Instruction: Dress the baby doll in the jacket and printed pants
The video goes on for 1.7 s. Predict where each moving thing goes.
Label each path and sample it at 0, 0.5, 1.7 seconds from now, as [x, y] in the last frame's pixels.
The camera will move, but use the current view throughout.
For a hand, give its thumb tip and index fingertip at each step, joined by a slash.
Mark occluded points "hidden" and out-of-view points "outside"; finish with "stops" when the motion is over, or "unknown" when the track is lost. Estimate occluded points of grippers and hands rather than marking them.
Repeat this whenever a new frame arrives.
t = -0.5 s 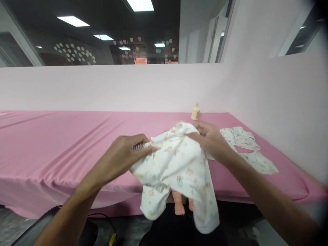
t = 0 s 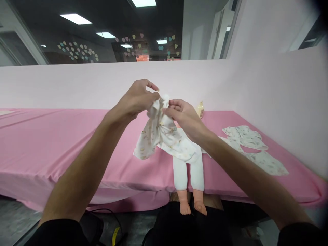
white baby pants with colorful print: [161, 130] [168, 124] [127, 149]
left hand: [159, 98]/[158, 93] [165, 124]/[160, 111] [128, 139]/[119, 140]
right hand: [164, 109]/[168, 105] [169, 92]/[171, 88] [215, 144]/[214, 145]

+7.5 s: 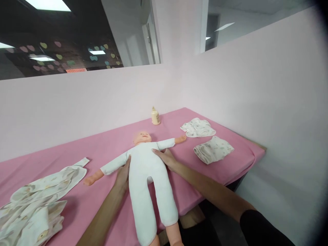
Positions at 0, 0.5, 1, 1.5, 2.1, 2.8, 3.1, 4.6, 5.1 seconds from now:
white baby jacket with gray-green print: [198, 128] [198, 128] [196, 126] [168, 112] [183, 146] [179, 193] [156, 184] hidden hidden
right hand: [153, 150]/[155, 150] [180, 141]/[181, 138] [194, 131]/[191, 131] [158, 80]/[161, 81] [180, 37]/[191, 37] [277, 27]/[294, 24] [245, 96]/[249, 94] [184, 150]/[187, 149] [203, 174]/[207, 168]

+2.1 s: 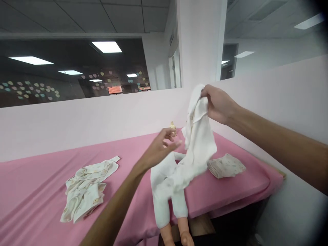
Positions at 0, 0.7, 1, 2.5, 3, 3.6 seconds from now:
white baby jacket with gray-green print: [196, 147] [193, 166] [179, 167] [165, 191] [160, 199] [152, 210]
left hand: [180, 140]/[176, 133] [174, 162]/[182, 166] [170, 164]/[167, 167] [132, 210]/[154, 172] [119, 195]/[101, 196] unknown
right hand: [198, 94]/[203, 96] [250, 91]/[255, 92] [242, 122]/[244, 121] [196, 150]/[198, 152] [207, 165]/[211, 165] [202, 168]/[211, 170]

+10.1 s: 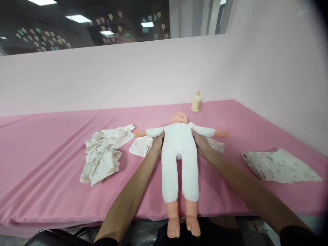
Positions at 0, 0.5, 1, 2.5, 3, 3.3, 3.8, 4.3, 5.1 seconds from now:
white baby jacket with gray-green print: [148, 146] [148, 146] hidden [153, 147] [154, 147] [202, 145] [202, 145] [202, 141] [202, 144]
left hand: [166, 131]/[166, 132] [158, 139]/[158, 138] unknown
right hand: [191, 129]/[189, 131] [180, 135]/[180, 132] [145, 133]/[145, 124] [160, 130]/[160, 128] [212, 137]/[210, 136] [226, 143]/[225, 142] [228, 132]/[224, 136] [224, 129]/[229, 132] [239, 124]/[240, 126]

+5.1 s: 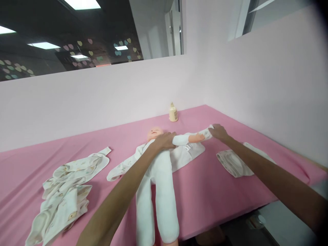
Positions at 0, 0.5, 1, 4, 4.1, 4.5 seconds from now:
white baby jacket with gray-green print: [182, 154] [184, 153] [186, 152] [181, 162] [181, 160] [174, 161]

